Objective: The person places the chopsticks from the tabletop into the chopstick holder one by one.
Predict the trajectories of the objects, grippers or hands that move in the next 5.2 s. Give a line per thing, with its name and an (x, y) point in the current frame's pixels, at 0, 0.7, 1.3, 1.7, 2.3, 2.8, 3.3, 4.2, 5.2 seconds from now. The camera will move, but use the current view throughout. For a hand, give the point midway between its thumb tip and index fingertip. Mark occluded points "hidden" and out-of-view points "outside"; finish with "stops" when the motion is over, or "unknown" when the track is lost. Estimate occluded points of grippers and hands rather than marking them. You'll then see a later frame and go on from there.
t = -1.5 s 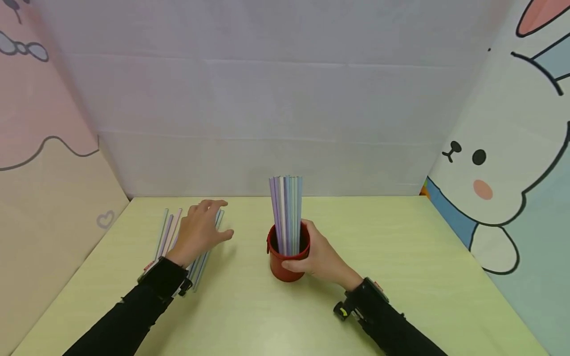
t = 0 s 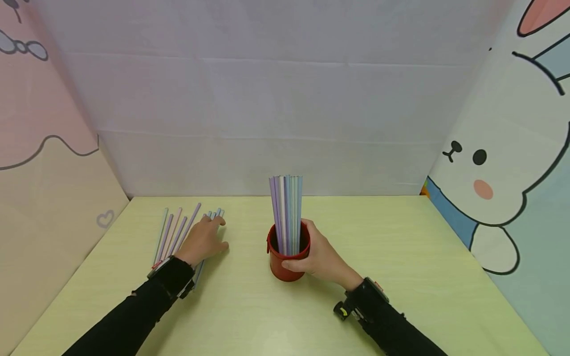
pale green straw chopstick: (208, 253) (210, 249) (222, 247) (240, 234) (257, 191) (274, 184) (287, 209) hidden hidden
left hand: (225, 234) (225, 232) (231, 239) (245, 225) (254, 188) (273, 184) (282, 204) (268, 198) (221, 223)

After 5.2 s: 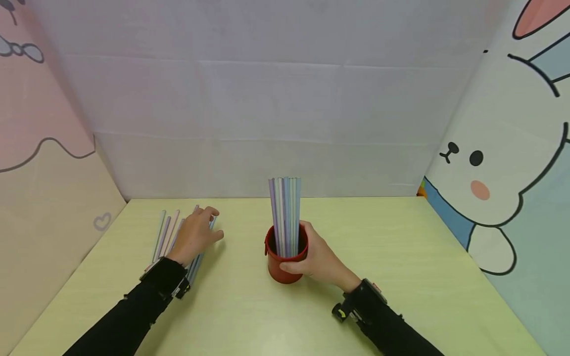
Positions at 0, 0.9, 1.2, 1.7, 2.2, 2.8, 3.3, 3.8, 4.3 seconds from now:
light blue straw chopstick: (204, 245) (205, 246) (206, 252) (225, 236) (254, 189) (286, 193) (284, 208) (286, 217) hidden
left hand: (218, 224) (211, 234) (212, 237) (231, 222) (251, 181) (279, 186) (282, 203) (279, 207) (237, 203)

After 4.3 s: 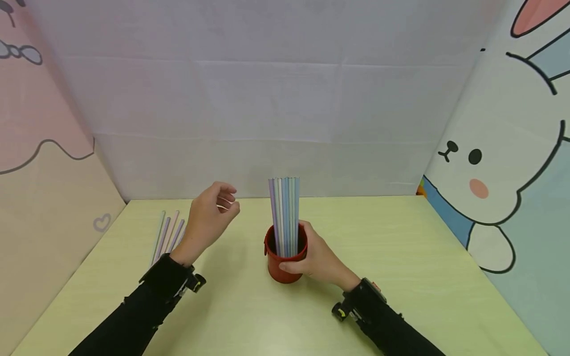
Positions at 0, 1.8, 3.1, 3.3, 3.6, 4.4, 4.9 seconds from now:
light blue straw chopstick: hidden (205, 249) (279, 180) (290, 192) (293, 201) (295, 215) hidden
left hand: (236, 199) (213, 234) (275, 168) (286, 177) (289, 186) (289, 202) (265, 193)

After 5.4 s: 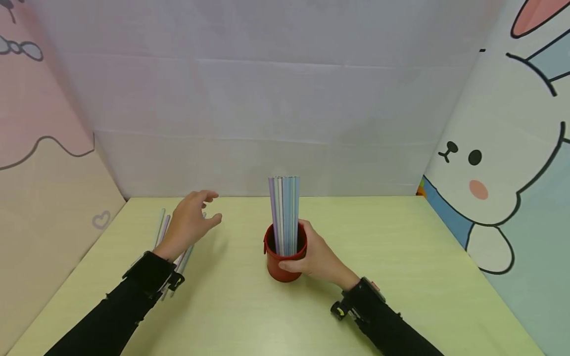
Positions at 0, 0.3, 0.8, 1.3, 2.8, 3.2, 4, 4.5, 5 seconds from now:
light blue straw chopstick: (190, 252) (190, 252) (190, 252) (191, 254) (277, 184) (288, 202) hidden hidden hidden
left hand: (218, 207) (213, 224) (208, 240) (204, 239) (273, 175) (282, 189) (269, 195) (222, 201) (196, 227)

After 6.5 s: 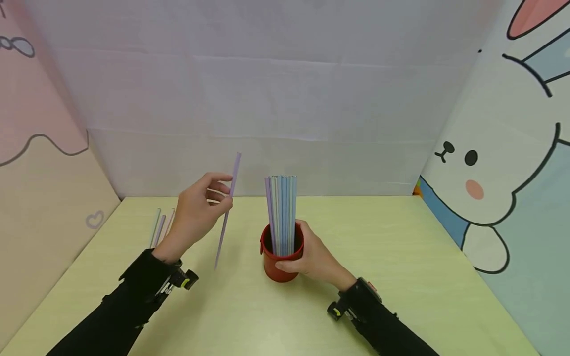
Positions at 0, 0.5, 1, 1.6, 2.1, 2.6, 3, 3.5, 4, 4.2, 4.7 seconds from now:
purple straw chopstick: (228, 210) (262, 180) (271, 202) (270, 216) hidden hidden hidden hidden hidden hidden hidden
purple straw chopstick: (174, 239) (174, 239) (174, 239) (174, 239) (174, 239) (174, 239) (174, 239) (180, 246) (195, 241) (206, 224) (240, 185)
left hand: (229, 190) (258, 164) (268, 187) (266, 200) (233, 194) (195, 221) (188, 229) (187, 233) (201, 226) (209, 212) (241, 184)

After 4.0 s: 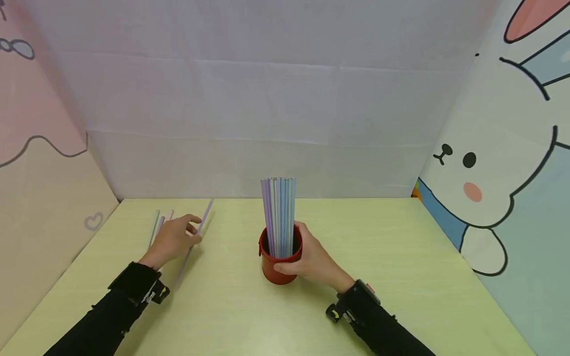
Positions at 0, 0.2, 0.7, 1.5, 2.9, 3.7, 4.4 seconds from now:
purple straw chopstick: (193, 244) (205, 226) (242, 187) (269, 204) hidden hidden hidden
purple straw chopstick: (157, 264) (157, 264) (157, 264) (157, 264) hidden hidden (182, 263)
left hand: (199, 229) (208, 214) (240, 186) (267, 204) (203, 209) (177, 231) (198, 228)

